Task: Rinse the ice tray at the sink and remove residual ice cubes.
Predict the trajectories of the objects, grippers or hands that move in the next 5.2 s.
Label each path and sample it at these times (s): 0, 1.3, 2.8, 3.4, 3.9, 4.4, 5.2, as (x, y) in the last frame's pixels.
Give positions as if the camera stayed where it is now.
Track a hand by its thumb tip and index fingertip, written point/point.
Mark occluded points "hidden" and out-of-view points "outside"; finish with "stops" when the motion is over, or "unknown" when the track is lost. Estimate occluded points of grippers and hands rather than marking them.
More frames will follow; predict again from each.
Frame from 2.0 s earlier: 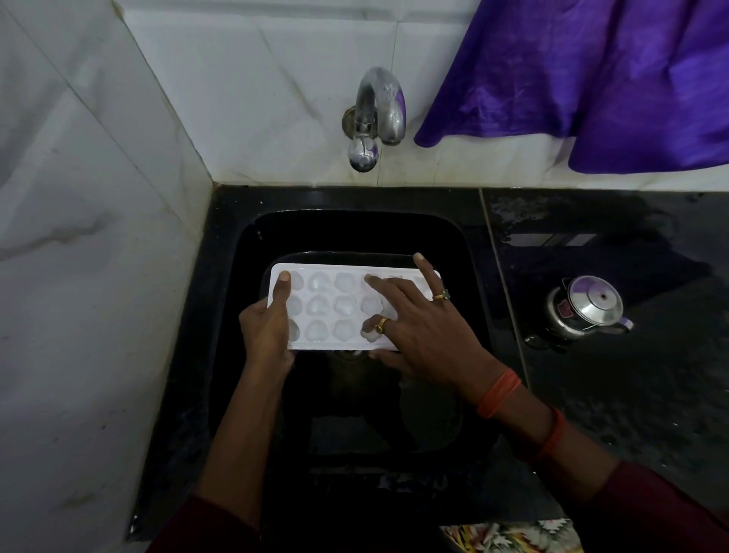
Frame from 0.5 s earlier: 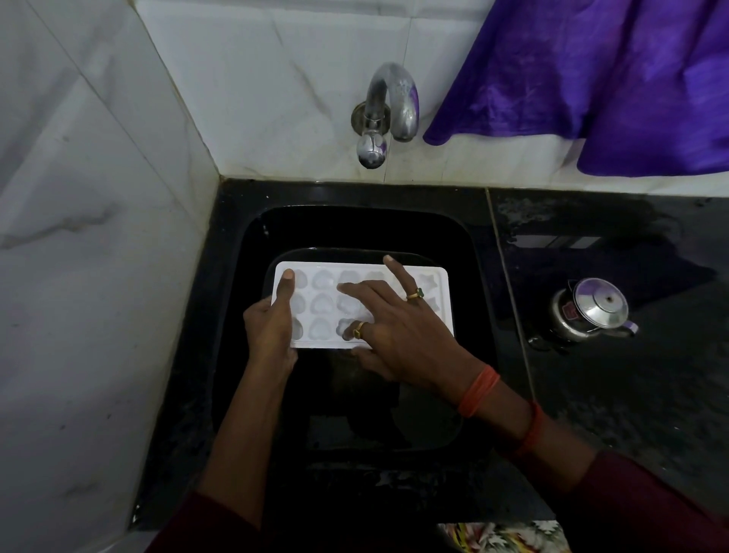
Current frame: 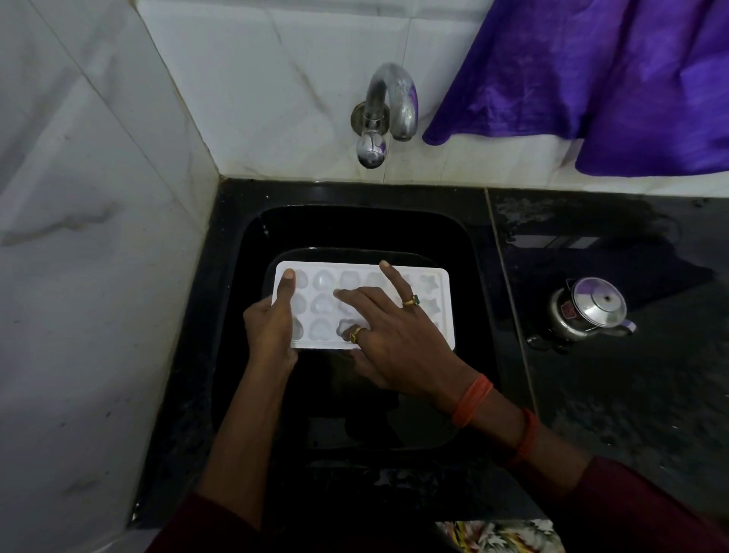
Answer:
right hand: (359, 343)/(359, 334) (357, 356)/(356, 341) (332, 368)/(354, 313) (330, 360)/(355, 315) (331, 361)/(354, 312) (342, 359)/(358, 306) (344, 358)/(361, 314)

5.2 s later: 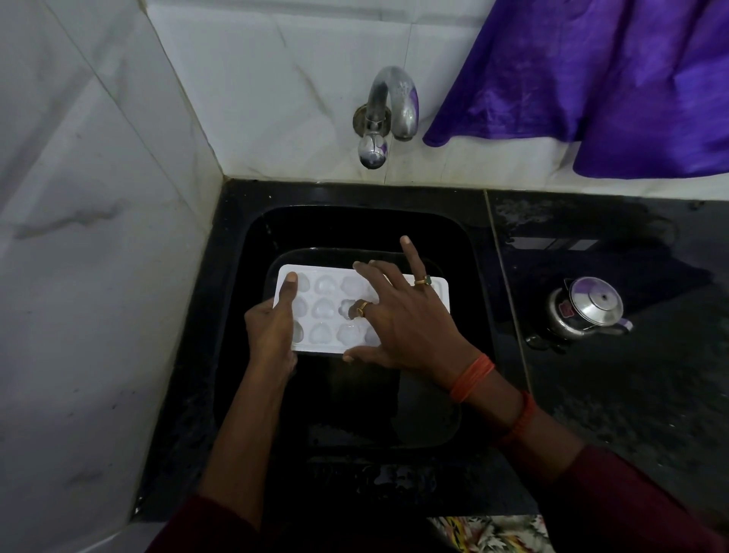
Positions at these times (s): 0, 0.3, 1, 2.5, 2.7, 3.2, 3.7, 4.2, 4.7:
white ice cube tray: (363, 310) (362, 310) (366, 317) (371, 319) (370, 320) (368, 324) stops
right hand: (345, 353)/(362, 311) (341, 354)/(354, 311) (344, 307)/(357, 290) (340, 307)/(363, 295) (337, 310)/(361, 294) (335, 314)/(364, 297) (337, 318)/(368, 303) (336, 320)/(365, 304) (341, 323)/(362, 304)

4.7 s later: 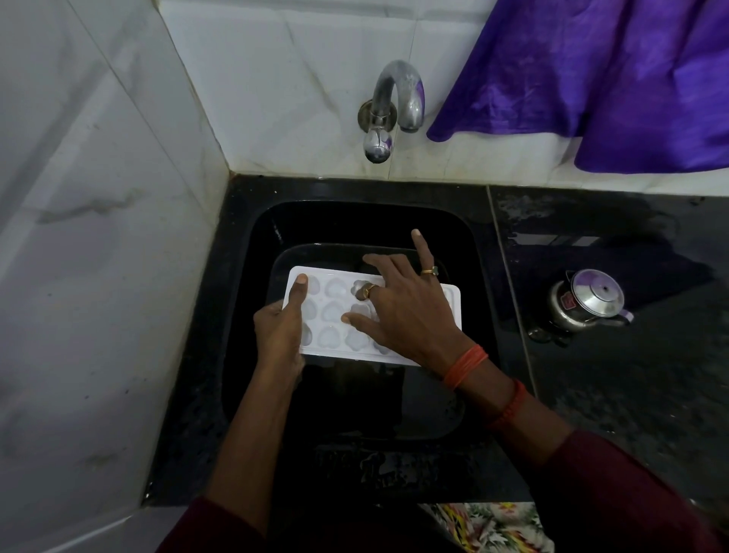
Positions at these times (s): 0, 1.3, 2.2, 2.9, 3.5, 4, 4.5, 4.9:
white ice cube tray: (372, 317) (379, 312) (388, 311) (381, 310) stops
left hand: (307, 278)/(311, 303) (311, 271)/(317, 299) (322, 270)/(327, 299) (314, 271)/(318, 298) (308, 273)/(314, 301) stops
right hand: (347, 312)/(368, 294) (333, 295)/(356, 285) (324, 289)/(356, 282) (334, 294)/(358, 286) (325, 325)/(346, 304) (337, 320)/(351, 314) stops

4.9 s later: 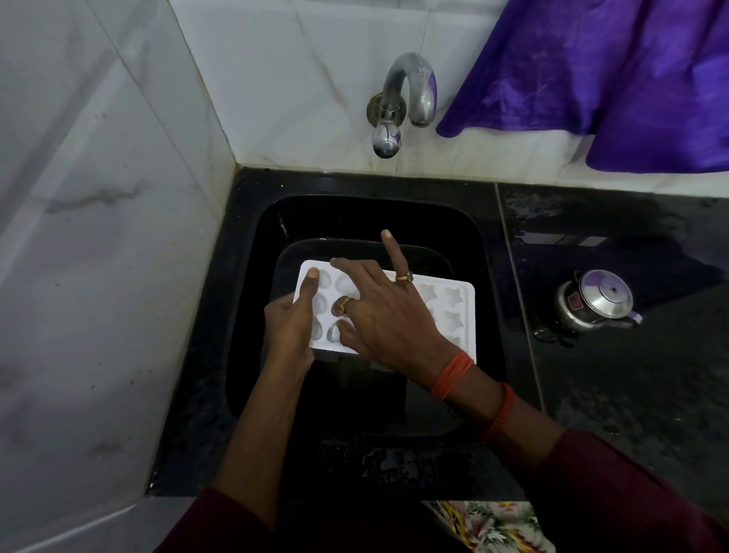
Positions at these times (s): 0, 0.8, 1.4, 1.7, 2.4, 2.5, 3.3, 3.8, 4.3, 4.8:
left hand: (315, 270)/(319, 301) (316, 266)/(322, 298) (318, 266)/(323, 296) (318, 267)/(324, 297) (315, 267)/(321, 297) (318, 267)/(323, 296) (311, 269)/(324, 294) (303, 272)/(317, 288) stops
right hand: (344, 315)/(353, 313) (325, 336)/(346, 326) (332, 334)/(349, 328) (331, 336)/(348, 328) (329, 336)/(348, 324) (332, 337)/(346, 328) (338, 333)/(361, 329) (338, 340)/(339, 321) (338, 343)/(333, 329) (323, 337)/(334, 325)

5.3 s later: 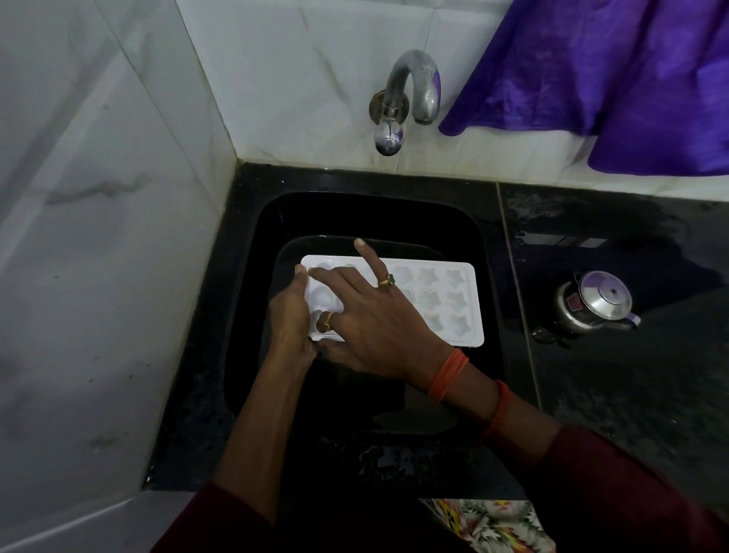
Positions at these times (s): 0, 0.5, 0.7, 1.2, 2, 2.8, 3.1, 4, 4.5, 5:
right hand: (320, 335)/(333, 325) (315, 331)/(335, 320) (313, 331)/(334, 317) (317, 327)/(331, 314) (314, 331)/(324, 319) (325, 302)/(331, 304) (321, 305)/(334, 299) (321, 302)/(334, 284) (320, 305)/(332, 274) (314, 308)/(333, 278)

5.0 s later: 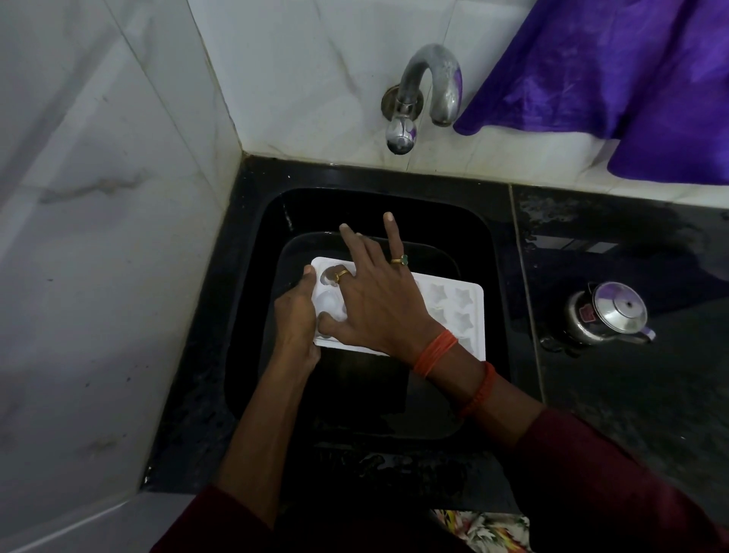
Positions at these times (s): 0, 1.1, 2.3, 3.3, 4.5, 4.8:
white ice cube tray: (396, 311) (377, 297) (374, 291) (355, 255) (367, 239) (374, 240)
left hand: (308, 265)/(326, 276) (290, 259)/(311, 274) (301, 278)/(315, 281) (280, 243)/(305, 246) (293, 227)/(311, 228) (303, 232)/(321, 231)
right hand: (319, 314)/(340, 282) (316, 305)/(321, 259) (425, 266)/(409, 281) (420, 177)/(416, 184) (415, 151)/(415, 156) (404, 222)/(421, 189)

